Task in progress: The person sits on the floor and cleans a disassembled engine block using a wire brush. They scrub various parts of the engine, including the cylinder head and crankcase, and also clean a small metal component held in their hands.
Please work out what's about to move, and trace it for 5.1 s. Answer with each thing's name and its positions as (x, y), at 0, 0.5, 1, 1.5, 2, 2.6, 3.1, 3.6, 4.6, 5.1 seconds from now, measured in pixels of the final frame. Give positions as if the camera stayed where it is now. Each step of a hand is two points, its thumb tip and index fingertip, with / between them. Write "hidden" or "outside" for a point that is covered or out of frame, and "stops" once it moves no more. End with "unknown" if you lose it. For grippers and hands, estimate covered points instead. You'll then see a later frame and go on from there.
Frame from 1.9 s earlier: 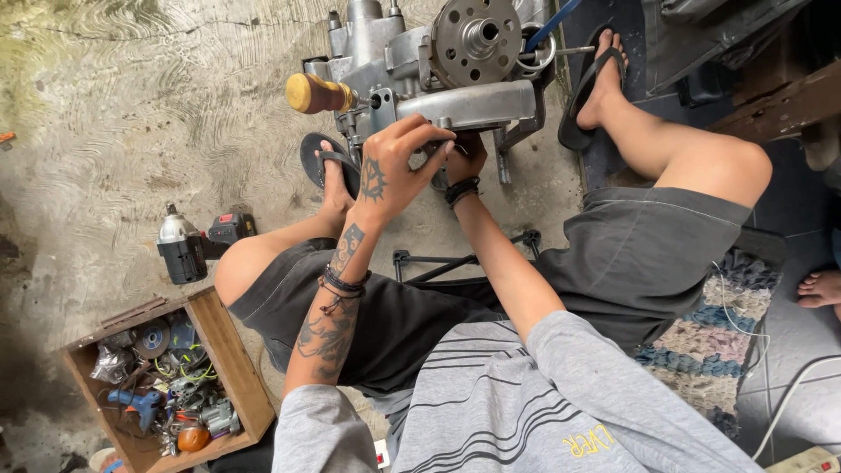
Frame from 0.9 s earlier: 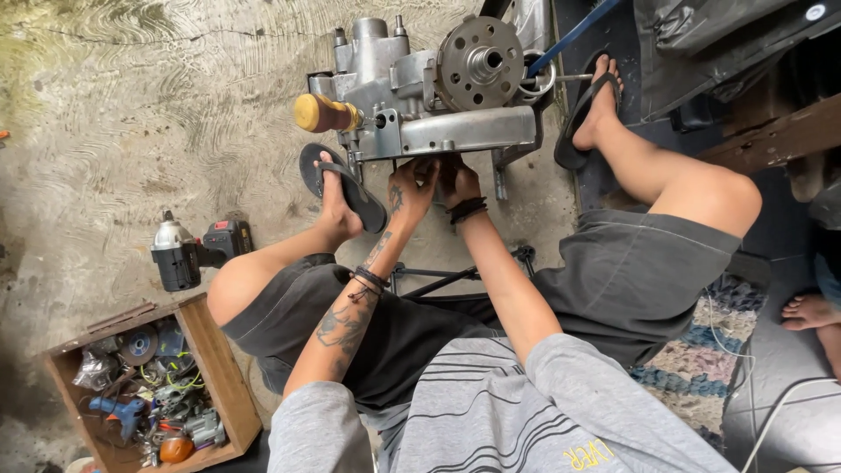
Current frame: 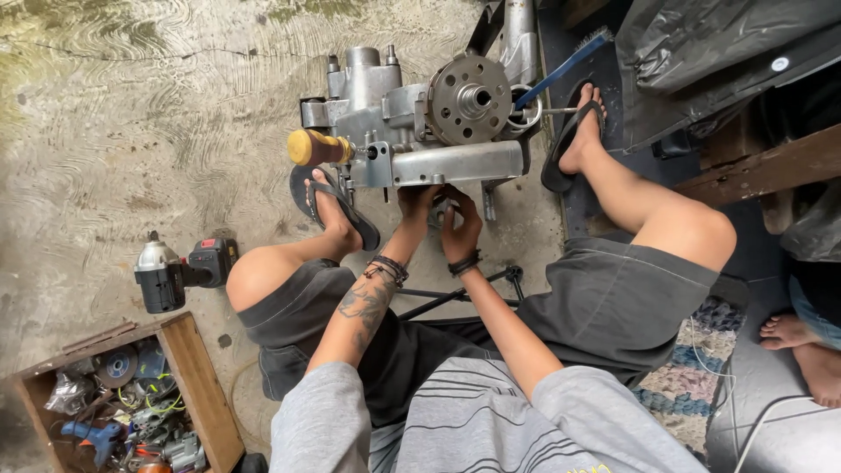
blue-handled wire brush: (562, 70) (562, 70) (561, 65) (586, 54) (590, 256) (574, 270) (563, 251) (578, 258) (580, 261) (568, 254)
small metal component with silver cylindrical tip: (442, 206) (439, 201) (457, 202) (519, 208) (519, 231) (520, 236) (489, 225) (498, 234) (511, 231) (513, 225)
left hand: (451, 174)/(422, 181) (442, 179)/(444, 178) (462, 206)/(464, 202) (530, 225)/(524, 195) (522, 249)/(512, 221) (514, 263)/(509, 237) (492, 235)/(490, 204) (496, 243)/(497, 213) (503, 241)/(506, 227) (508, 236)/(509, 222)
right hand: (455, 202)/(450, 186) (557, 174)/(551, 167) (562, 66)/(558, 78) (588, 45)/(579, 49) (578, 270)/(552, 256) (567, 281)/(552, 268) (574, 253)/(545, 251) (586, 260)/(561, 243) (580, 262)/(559, 250) (584, 255)/(541, 258)

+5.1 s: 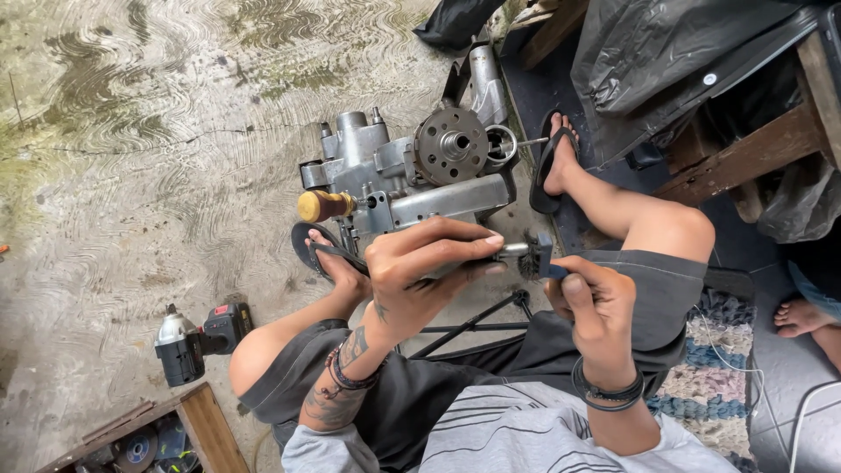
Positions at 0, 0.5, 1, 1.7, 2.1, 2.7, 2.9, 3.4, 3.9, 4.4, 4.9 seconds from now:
blue-handled wire brush: (552, 268) (561, 249) (567, 239) (556, 266) (549, 272) (560, 258) (565, 259) (553, 266) (545, 268) (548, 259) (554, 259)
right hand: (574, 270)/(537, 278) (580, 263)/(541, 265) (580, 259)/(549, 256) (566, 269)/(542, 274) (560, 276)/(541, 274) (564, 270)/(545, 261) (564, 271)/(548, 265) (553, 275)/(538, 268) (557, 280)/(534, 274) (561, 274)/(531, 267) (565, 276)/(535, 271)

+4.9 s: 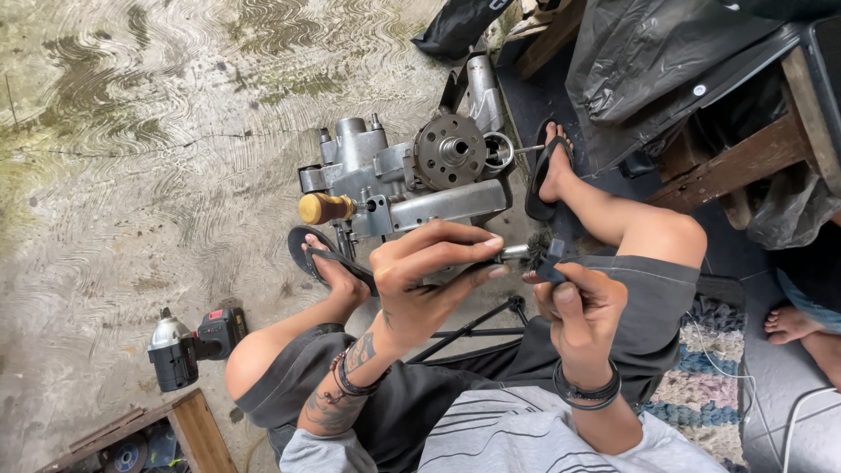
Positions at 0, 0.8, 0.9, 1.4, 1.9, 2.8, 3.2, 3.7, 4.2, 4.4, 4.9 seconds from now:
blue-handled wire brush: (552, 263) (579, 256) (559, 256) (570, 259) (573, 261) (725, 377) (708, 348) (685, 334) (608, 285) (586, 311) (655, 308)
small metal component with silver cylindrical tip: (505, 252) (508, 253) (507, 257) (493, 260) (500, 262) (572, 402) (617, 352) (582, 326) (559, 314) (553, 322) (551, 325)
left hand: (505, 260)/(499, 248) (509, 258)/(505, 245) (508, 263)/(504, 244) (492, 264)/(489, 242) (502, 271)/(494, 250) (583, 410)/(568, 395) (636, 376)/(639, 360) (609, 354)/(590, 306) (562, 320)/(552, 293) (555, 333)/(542, 304) (550, 330)/(548, 302)
right hand: (563, 280)/(534, 275) (584, 281)/(551, 269) (569, 279)/(548, 265) (577, 276)/(551, 270) (584, 288)/(574, 269) (667, 375)/(643, 349) (619, 353)/(600, 324) (589, 334)/(586, 315) (645, 298)/(605, 277) (597, 310)/(597, 295) (624, 339)/(609, 267)

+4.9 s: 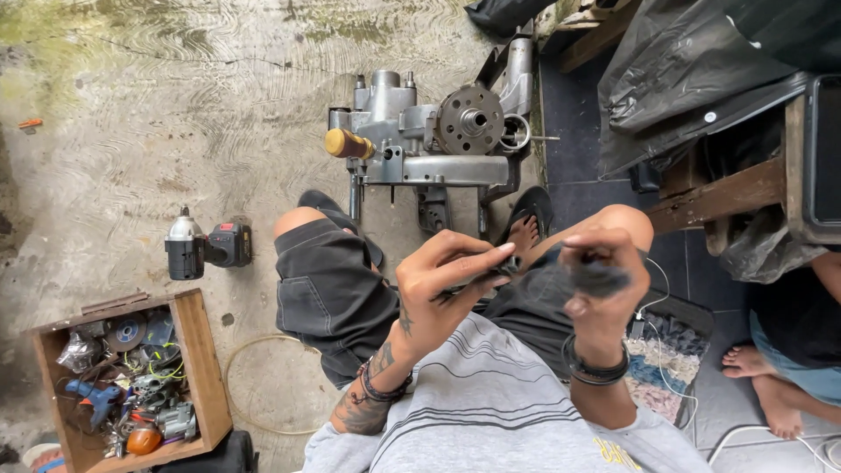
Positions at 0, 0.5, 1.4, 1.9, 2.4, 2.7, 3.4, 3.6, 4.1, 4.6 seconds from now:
blue-handled wire brush: (591, 277) (591, 275) (573, 291) (581, 278) (573, 301) (587, 219) (540, 251) (550, 251) (558, 262) (523, 277)
small metal component with silver cylindrical tip: (503, 267) (517, 277) (523, 286) (524, 274) (526, 274) (522, 255) (494, 239) (493, 251) (508, 269) (487, 250)
left hand: (503, 272)/(505, 247) (515, 277)/(513, 262) (525, 299)/(508, 284) (530, 284)/(500, 279) (519, 270)/(501, 285) (519, 245)/(517, 255) (490, 238)/(493, 223) (489, 250)/(492, 238) (508, 270)/(509, 257) (499, 258)/(493, 207)
right hand: (559, 294)/(567, 240) (530, 278)/(526, 265) (526, 285)/(525, 290) (525, 273)/(516, 268) (521, 274)/(526, 268) (559, 255)/(547, 217) (532, 246)/(530, 233) (546, 247)/(550, 246) (561, 265)/(557, 255) (527, 274)/(514, 266)

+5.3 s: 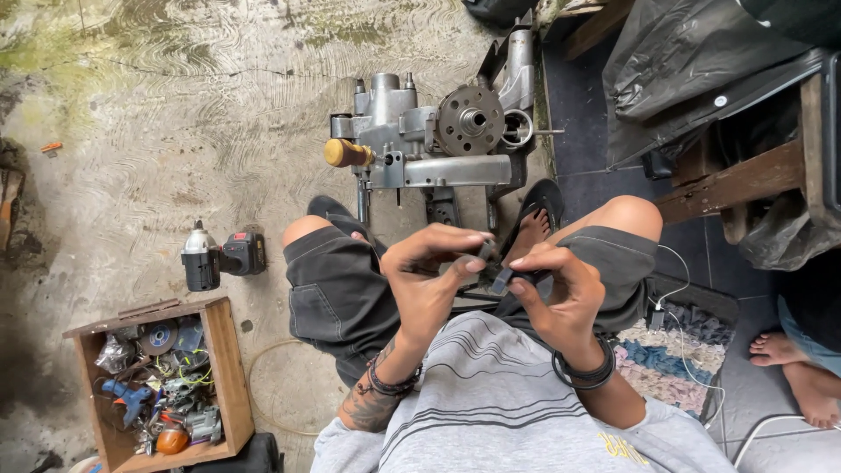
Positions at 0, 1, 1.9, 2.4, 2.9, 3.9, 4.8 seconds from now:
blue-handled wire brush: (505, 276) (546, 255) (539, 264) (532, 266) (549, 235) (444, 165) (444, 165)
small metal component with silver cylindrical tip: (478, 255) (482, 259) (496, 265) (493, 267) (509, 280) (394, 170) (460, 240)
left hand: (488, 255)/(478, 234) (479, 261)/(484, 242) (496, 277)/(496, 263) (491, 275)/(490, 261) (511, 291)/(508, 281) (385, 180)/(384, 168) (460, 246)/(461, 230)
right hand: (507, 277)/(512, 266) (555, 253)/(555, 249) (547, 263)/(557, 259) (539, 262)/(550, 261) (552, 234)/(555, 227) (425, 173)/(420, 170) (482, 206)/(478, 206)

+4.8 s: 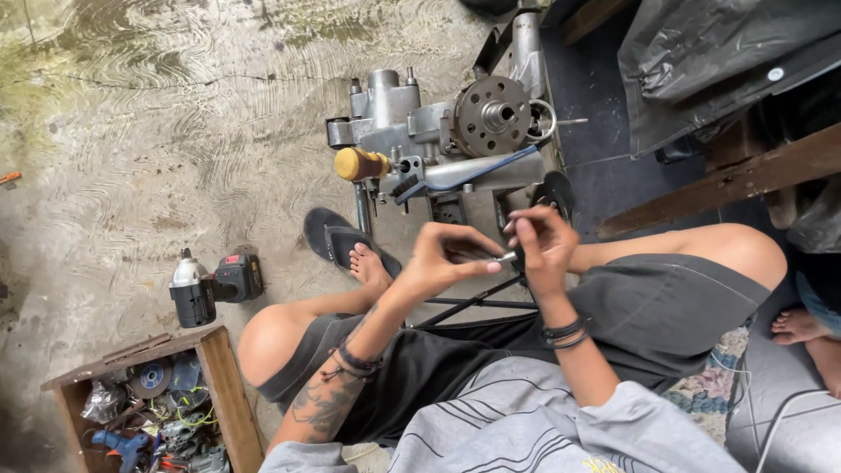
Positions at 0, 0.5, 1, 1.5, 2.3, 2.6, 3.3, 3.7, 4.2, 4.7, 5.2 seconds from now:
small metal component with silver cylindrical tip: (497, 259) (470, 230) (457, 207) (452, 199) (454, 203) (457, 198) hidden hidden hidden hidden hidden
left hand: (501, 268)/(499, 248) (472, 221)/(453, 216) (473, 196)/(435, 193) (447, 180)/(416, 184) (457, 183)/(437, 193) (459, 178)/(433, 189) (460, 183)/(454, 186) (458, 186)/(451, 186) (457, 188)/(443, 188) (448, 181)/(413, 182) (458, 187)/(428, 179)
right hand: (518, 217)/(511, 217) (477, 231)/(477, 225) (464, 194)/(468, 196) (462, 189)/(459, 191) (465, 188)/(458, 190) (467, 183)/(461, 186) (470, 187)/(474, 205) (470, 195)/(468, 202) stops

